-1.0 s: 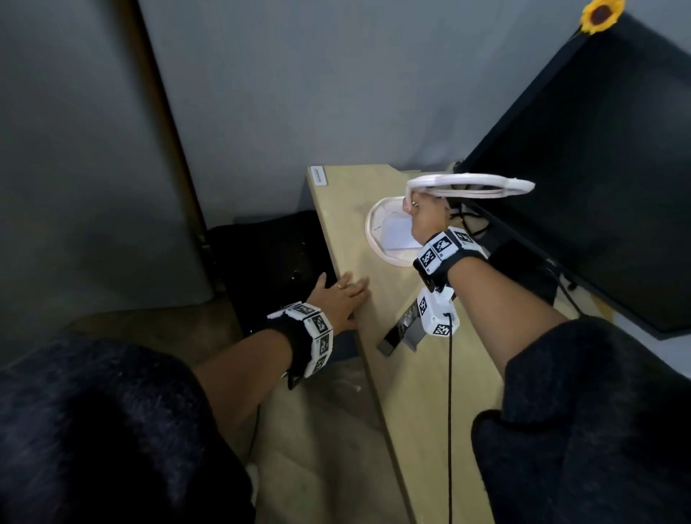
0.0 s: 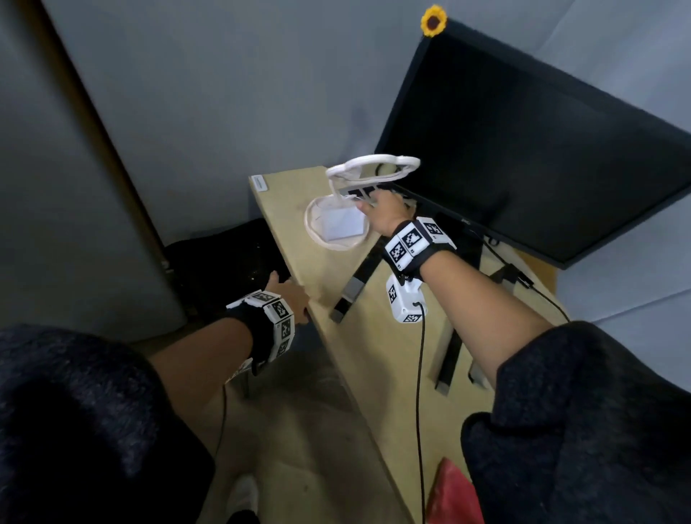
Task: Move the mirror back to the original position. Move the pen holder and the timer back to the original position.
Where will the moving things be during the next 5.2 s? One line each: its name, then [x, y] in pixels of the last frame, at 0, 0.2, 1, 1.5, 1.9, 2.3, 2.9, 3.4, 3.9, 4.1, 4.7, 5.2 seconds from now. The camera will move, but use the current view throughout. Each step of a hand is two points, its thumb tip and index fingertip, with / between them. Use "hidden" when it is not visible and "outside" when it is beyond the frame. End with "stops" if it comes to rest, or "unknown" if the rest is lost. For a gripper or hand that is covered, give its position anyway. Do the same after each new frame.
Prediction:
pink pen holder with pens: hidden hidden outside outside outside outside [628, 405] [539, 321] [525, 315] stops
left hand: [307, 317]/[307, 292] [316, 344]/[310, 337] outside/[607, 496] outside/[605, 487] [600, 522]/[617, 471] outside/[672, 437] [642, 427]/[619, 382] [562, 335]/[534, 301] [554, 361]/[518, 318] [571, 444]/[553, 385] outside/[593, 468] outside/[590, 466]
right hand: [359, 201]/[370, 201] [418, 224]/[419, 225] outside outside outside outside [627, 440]/[673, 412] [552, 483]/[595, 449] [562, 485]/[596, 451] [626, 496]/[651, 475] outside outside

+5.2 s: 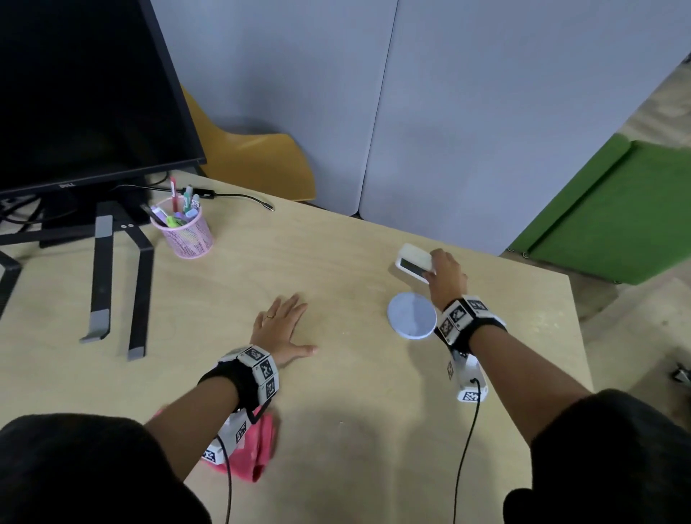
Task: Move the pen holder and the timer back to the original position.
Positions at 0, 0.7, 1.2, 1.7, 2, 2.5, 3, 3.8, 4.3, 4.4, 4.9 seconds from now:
white digital timer: [417, 263] [289, 243] [196, 272] [198, 276] [189, 276] stops
round light blue coaster: [412, 314] [412, 314] [412, 314] [412, 314] [412, 314] [407, 313] [375, 302] [234, 322] [193, 342] [195, 349] [194, 348]
left hand: [317, 347]/[306, 301] [284, 245]/[284, 230] [187, 276]/[187, 258] [183, 284]/[189, 255] [278, 313]/[273, 274] [326, 373]/[317, 324] [318, 355]/[313, 322] [226, 320]/[219, 327] [187, 343]/[167, 366] [190, 349]/[161, 368] [180, 368]/[168, 377]
right hand: [432, 273]/[433, 260] [301, 248]/[299, 233] [290, 367]/[314, 310] [290, 368]/[314, 310] [331, 332]/[352, 294] [391, 328]/[421, 297] [361, 320]/[391, 281] [275, 380]/[303, 307] [283, 399]/[307, 328] [282, 399]/[307, 328] [284, 395]/[307, 337]

